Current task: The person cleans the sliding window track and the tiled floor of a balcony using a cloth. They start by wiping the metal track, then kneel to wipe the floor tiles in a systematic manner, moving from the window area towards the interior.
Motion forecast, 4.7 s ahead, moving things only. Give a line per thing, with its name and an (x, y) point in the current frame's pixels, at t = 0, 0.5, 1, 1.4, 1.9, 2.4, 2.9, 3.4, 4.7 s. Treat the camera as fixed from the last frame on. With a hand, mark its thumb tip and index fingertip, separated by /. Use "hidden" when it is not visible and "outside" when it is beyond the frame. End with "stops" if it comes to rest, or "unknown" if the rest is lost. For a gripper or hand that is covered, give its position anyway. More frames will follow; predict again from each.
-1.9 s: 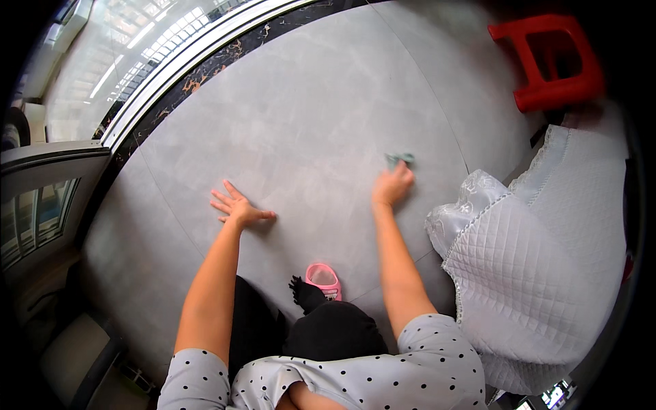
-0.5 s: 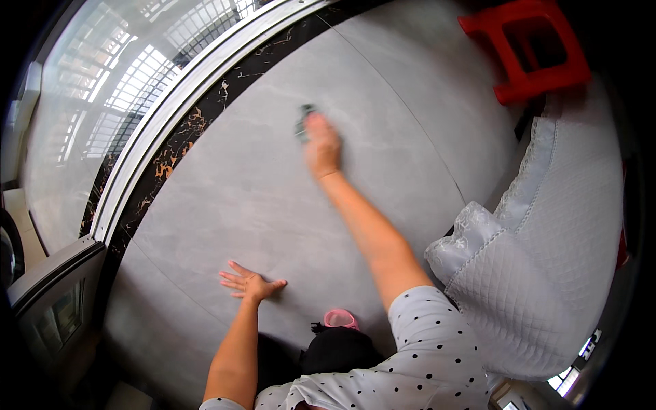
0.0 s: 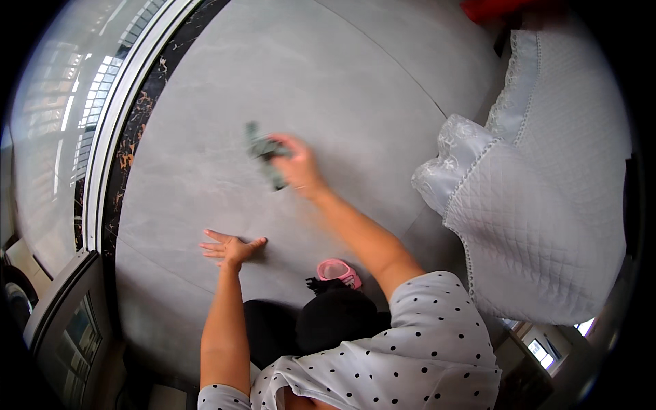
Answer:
green cleaning cloth: (265, 155) (401, 133) (226, 150) (436, 136) (177, 117) (341, 9) (155, 183) (198, 153) (172, 275)
right hand: (276, 157)/(273, 139) (382, 145)/(392, 128) (249, 157)/(237, 144) (427, 142)/(433, 130) (195, 122)/(180, 117) (337, 19)/(338, 7) (170, 182)/(160, 181) (198, 155)/(193, 140) (167, 266)/(165, 257)

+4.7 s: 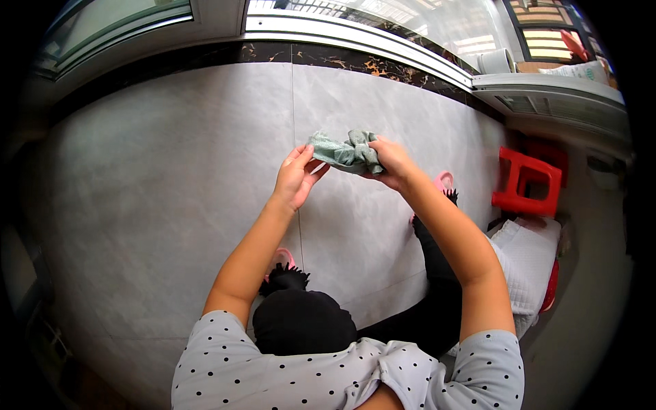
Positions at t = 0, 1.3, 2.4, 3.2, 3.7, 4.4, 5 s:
green cleaning cloth: (345, 153) (436, 110) (442, 115) (469, 123) (493, 116) (482, 115) (466, 103)
left hand: (311, 145)/(314, 145) (430, 99)/(427, 102) (449, 124)/(449, 110) (452, 113)/(446, 100) (479, 127)/(487, 122) (445, 154)/(453, 140) (442, 149)/(454, 133)
right hand: (366, 146)/(358, 138) (445, 105)/(431, 104) (447, 111)/(438, 109) (473, 120)/(470, 121) (490, 119)/(495, 117) (481, 108)/(484, 108) (463, 112)/(467, 107)

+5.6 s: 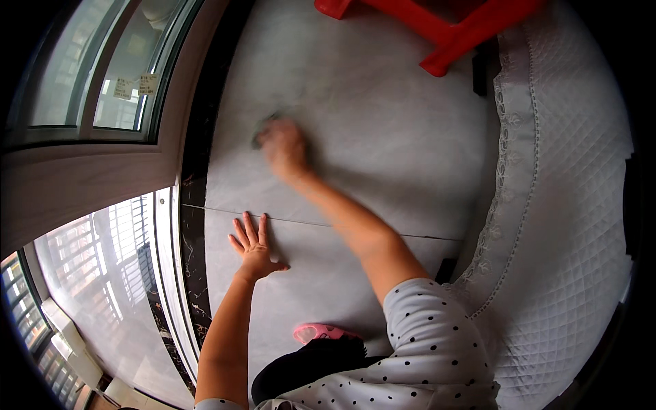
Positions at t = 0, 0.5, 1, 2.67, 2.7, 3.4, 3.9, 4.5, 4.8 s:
green cleaning cloth: (265, 131) (356, 79) (197, 173) (206, 293) (206, 303) (189, 237) (218, 366) (212, 315) (207, 320)
left hand: (283, 271)/(258, 217) (285, 271)/(259, 217) (286, 271)/(262, 218) (283, 407)/(294, 392) (282, 408)/(292, 392) outside outside stops
right hand: (266, 147)/(261, 141) (353, 85)/(354, 71) (208, 162)/(197, 158) (204, 292)/(195, 292) (205, 303)/(196, 303) (197, 240)/(186, 232) (219, 359)/(211, 362) (224, 316)/(211, 317) (217, 319)/(206, 319)

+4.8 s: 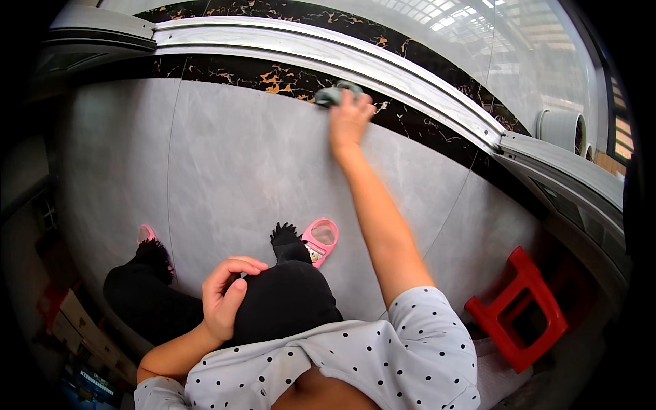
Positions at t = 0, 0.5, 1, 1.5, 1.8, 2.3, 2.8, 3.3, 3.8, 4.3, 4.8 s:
green cleaning cloth: (336, 95) (407, 131) (480, 132) (480, 128) (477, 127) (402, 93) (369, 86) (404, 95) (263, 53) (206, 37) (179, 43)
left hand: (244, 282)/(257, 273) (254, 281)/(264, 275) (267, 267)/(271, 264) (254, 256)/(261, 253) (251, 252)/(258, 251) (271, 263)/(279, 260) (226, 254)/(233, 243) (107, 214)/(109, 211) (149, 223)/(152, 221) (145, 226)/(150, 222) (143, 238)/(147, 236)
right hand: (334, 109)/(340, 95) (419, 131)/(418, 119) (481, 132)/(486, 133) (479, 131)/(486, 134) (476, 128)/(480, 131) (411, 95)/(412, 91) (385, 86)/(389, 82) (411, 94)/(423, 86) (268, 47)/(276, 36) (209, 31)/(203, 18) (170, 35)/(171, 33)

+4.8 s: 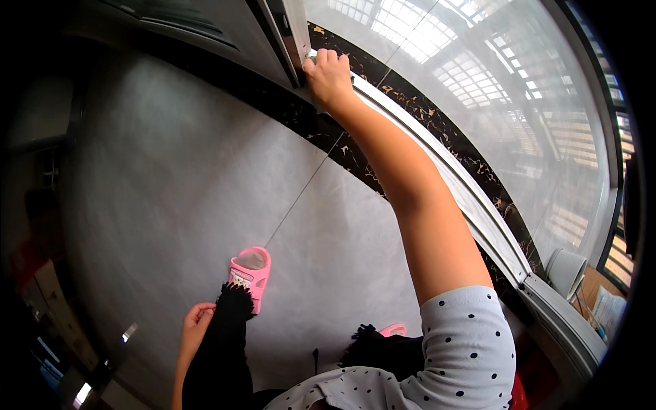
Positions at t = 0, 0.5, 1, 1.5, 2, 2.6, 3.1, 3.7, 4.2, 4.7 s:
green cleaning cloth: (321, 90) (326, 94) (354, 107) (456, 211) (326, 87) (433, 177) (459, 200) (408, 155) (459, 215) (437, 194)
left hand: (210, 310)/(214, 307) (230, 309)/(232, 305) (239, 313)/(242, 309) (238, 309)/(242, 304) (217, 310)/(220, 306) (234, 307)/(237, 300) (239, 308)/(243, 301) stops
right hand: (314, 73)/(315, 69) (323, 83)/(318, 80) (333, 100)/(333, 96) (455, 197)/(454, 189) (313, 75)/(310, 69) (439, 174)/(439, 164) (461, 207)/(469, 196) (412, 155)/(412, 141) (460, 215)/(460, 202) (432, 196)/(440, 185)

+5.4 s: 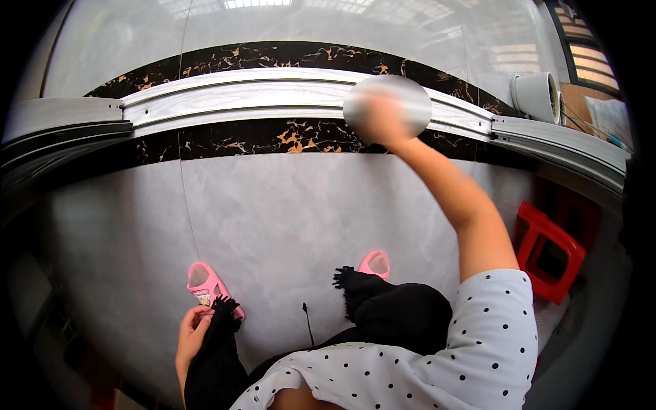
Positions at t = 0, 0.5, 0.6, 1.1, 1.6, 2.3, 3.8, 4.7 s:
green cleaning cloth: (371, 113) (316, 117) (305, 137) (322, 188) (313, 209) (323, 217) (440, 133) (210, 125)
left hand: (208, 316)/(209, 308) (218, 300)/(219, 292) (219, 282)/(219, 273) (301, 236)/(292, 202) (264, 193)/(287, 190) (313, 224)/(306, 189) (224, 270)/(226, 267) (189, 334)/(188, 330)
right hand: (363, 110)/(365, 98) (315, 109)/(311, 101) (301, 126)/(293, 119) (329, 169)/(310, 158) (320, 175)/(302, 188) (313, 202)/(306, 194) (432, 141)/(445, 128) (204, 129)/(198, 119)

